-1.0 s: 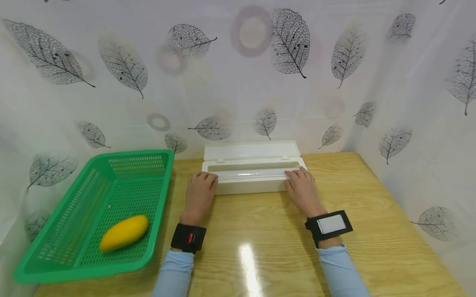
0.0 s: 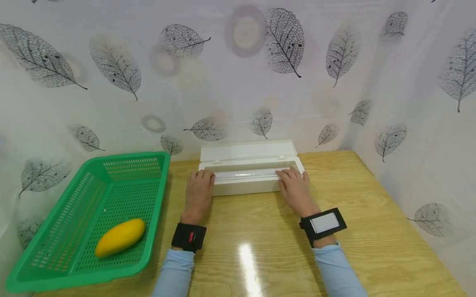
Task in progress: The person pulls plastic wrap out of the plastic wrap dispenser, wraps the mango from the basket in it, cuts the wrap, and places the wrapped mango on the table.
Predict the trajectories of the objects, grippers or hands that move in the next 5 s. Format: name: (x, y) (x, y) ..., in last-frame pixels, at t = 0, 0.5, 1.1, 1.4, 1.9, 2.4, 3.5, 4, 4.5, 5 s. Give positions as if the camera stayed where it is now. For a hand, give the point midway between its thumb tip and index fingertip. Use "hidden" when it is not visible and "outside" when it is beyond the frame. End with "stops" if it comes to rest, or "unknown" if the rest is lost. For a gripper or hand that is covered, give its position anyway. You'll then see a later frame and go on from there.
right hand: (277, 176) (276, 176) (276, 177) (276, 175) (254, 182) (257, 179) (258, 177) (257, 177) (255, 174) (256, 172)

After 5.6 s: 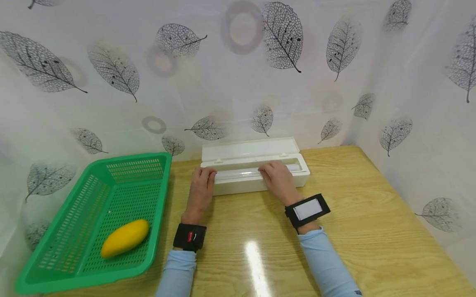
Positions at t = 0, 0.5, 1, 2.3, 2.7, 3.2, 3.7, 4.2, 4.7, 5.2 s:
right hand: (260, 171) (268, 171) (274, 165) (287, 162) stops

